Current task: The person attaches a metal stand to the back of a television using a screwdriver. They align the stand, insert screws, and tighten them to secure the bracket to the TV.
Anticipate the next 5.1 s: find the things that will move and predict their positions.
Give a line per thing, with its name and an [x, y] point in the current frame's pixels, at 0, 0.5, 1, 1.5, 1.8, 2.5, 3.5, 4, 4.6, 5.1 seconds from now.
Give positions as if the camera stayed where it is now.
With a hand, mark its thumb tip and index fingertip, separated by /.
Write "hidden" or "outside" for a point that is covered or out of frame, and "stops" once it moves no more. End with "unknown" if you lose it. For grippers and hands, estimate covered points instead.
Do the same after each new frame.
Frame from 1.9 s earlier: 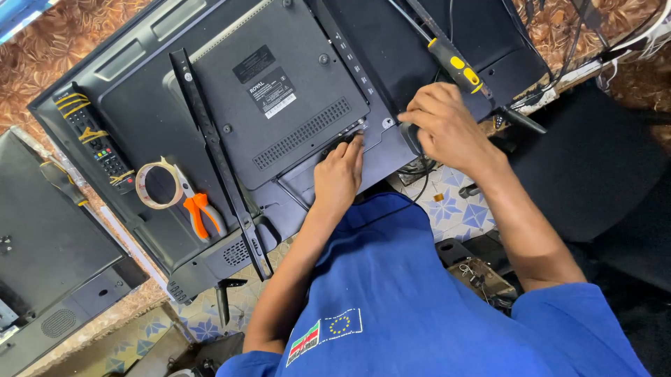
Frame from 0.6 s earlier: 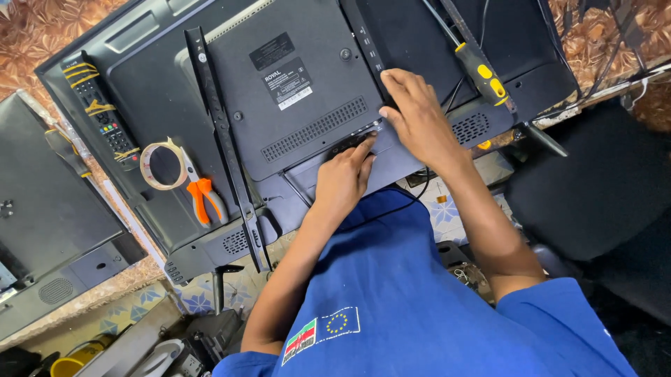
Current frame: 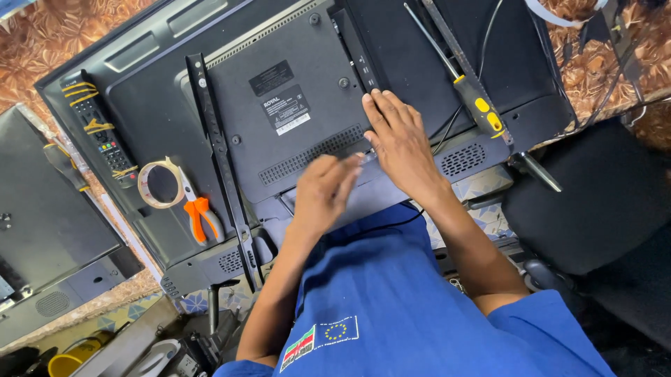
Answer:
black perforated metal bracket: [223, 171] [223, 171] [223, 171] [223, 171] [223, 171] [223, 171] [223, 171] [223, 171] [223, 182] [224, 193]
left hand: [360, 173]/[362, 162] [283, 119]/[246, 97] [282, 122]/[247, 100] [289, 138]/[258, 111] [288, 140]/[282, 117] [319, 53]/[340, 39] [303, 87]/[313, 64] [286, 184]/[267, 160] [225, 236]/[236, 221] [252, 235]/[247, 224]
right hand: [366, 132]/[363, 98] [365, 134]/[363, 98] [372, 134]/[365, 96] [375, 133]/[365, 99] [374, 133]/[365, 97] [373, 135]/[364, 99] [373, 137]/[364, 100] [374, 137]/[362, 102] [364, 157]/[361, 103] [366, 161]/[355, 104]

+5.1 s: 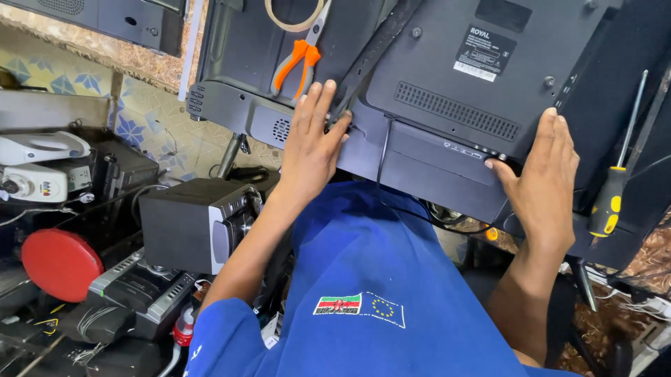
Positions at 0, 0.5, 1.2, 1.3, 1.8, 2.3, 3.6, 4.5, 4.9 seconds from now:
black perforated metal bracket: [362, 69] [352, 39] [319, 53] stops
left hand: [342, 130]/[348, 116] [309, 95]/[307, 59] [313, 136]/[351, 112] [318, 135]/[349, 110] [355, 165]/[357, 127] [336, 167]/[356, 126] [353, 130]/[341, 114] [349, 128]/[348, 102] [349, 117]/[346, 104]
right hand: [492, 163]/[551, 111] [489, 157]/[546, 109] [480, 150]/[547, 106] [480, 150]/[545, 105] [483, 148]/[543, 106] [371, 159]/[367, 132] [370, 139]/[380, 124] [376, 137]/[367, 129] [375, 140]/[365, 130]

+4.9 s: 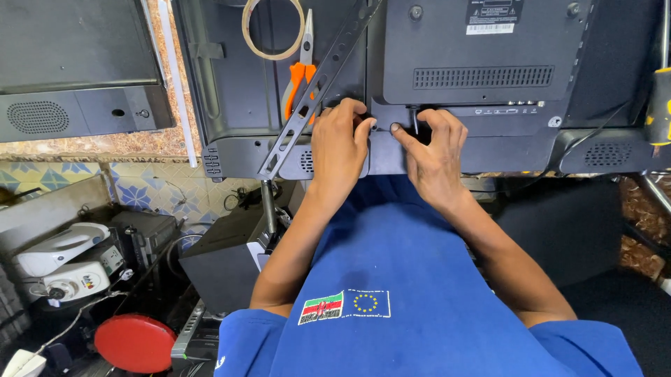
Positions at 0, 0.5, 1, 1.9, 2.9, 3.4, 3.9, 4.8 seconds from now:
left hand: [372, 123]/[364, 111] [370, 121]/[364, 120] [373, 117]/[364, 121] [432, 98]/[467, 84] [385, 76]/[387, 87] [376, 80]/[375, 86] [424, 109]/[466, 82] [453, 76]/[486, 51]
right hand: [408, 136]/[393, 130] [409, 138]/[394, 130] [409, 153]/[400, 129] [539, 124]/[547, 105] unknown

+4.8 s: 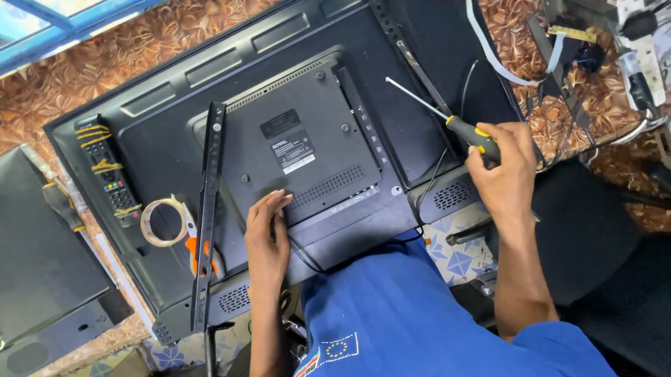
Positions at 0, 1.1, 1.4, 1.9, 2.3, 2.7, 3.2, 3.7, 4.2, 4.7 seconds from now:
black and yellow screwdriver: [471, 135] [631, 150] [656, 169] [487, 189] [488, 187] [487, 190] [514, 197] [541, 200] [546, 181] [483, 165]
small silver screw: hidden hidden hidden [346, 178] [344, 180] [342, 183] [355, 177] [391, 149] [388, 129] [377, 94]
left hand: [276, 215]/[285, 193] [290, 200]/[302, 177] [303, 184]/[312, 172] [333, 180]/[350, 170] [338, 186]/[342, 181] [334, 183]/[338, 186] [352, 190]/[362, 171] [382, 197]/[393, 168] [384, 203]/[394, 168] [384, 206]/[402, 178]
right hand: [474, 150]/[480, 128] [657, 143]/outside outside [516, 179]/[529, 169] [514, 175]/[526, 164] [513, 177]/[525, 168] [540, 186]/[553, 176] [566, 184]/[578, 180] [568, 167]/[577, 160] [506, 163]/[516, 159]

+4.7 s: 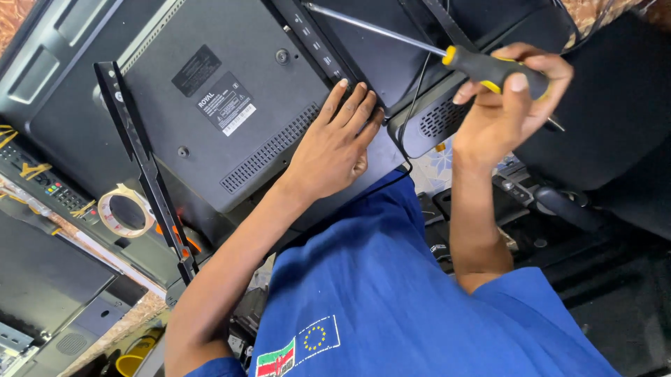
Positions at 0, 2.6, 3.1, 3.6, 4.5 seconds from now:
black and yellow screwdriver: [488, 70] hidden [506, 95] [492, 63] [438, 47]
left hand: [364, 153]/[380, 112] [365, 109]/[374, 106] [371, 123]/[377, 108] [369, 125]/[370, 107] [336, 153]/[328, 135]

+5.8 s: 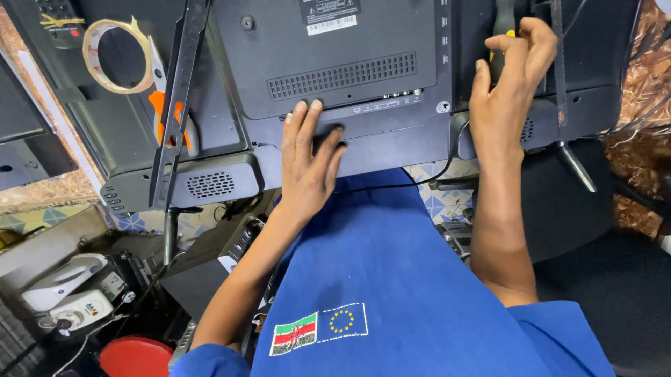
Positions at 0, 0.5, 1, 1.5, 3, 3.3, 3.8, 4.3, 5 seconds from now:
black and yellow screwdriver: [503, 31] [502, 39] [502, 39] [502, 39] [502, 39] [502, 39] [502, 39] [514, 35] [528, 32]
left hand: [343, 147]/[341, 131] [370, 175]/[366, 151] [359, 165]/[374, 145] [361, 163]/[375, 143] [359, 145]/[382, 121] [403, 144]/[425, 121] [420, 126]/[442, 105] [413, 134]/[439, 108] [405, 143]/[440, 113]
right hand: [482, 63]/[487, 50] [413, 92]/[423, 58] [415, 88]/[420, 62] [393, 115]/[421, 66] [473, 108]/[440, 64] [473, 96]/[441, 69] [472, 86]/[442, 68] [500, 48]/[538, 6] [522, 46]/[550, 26]

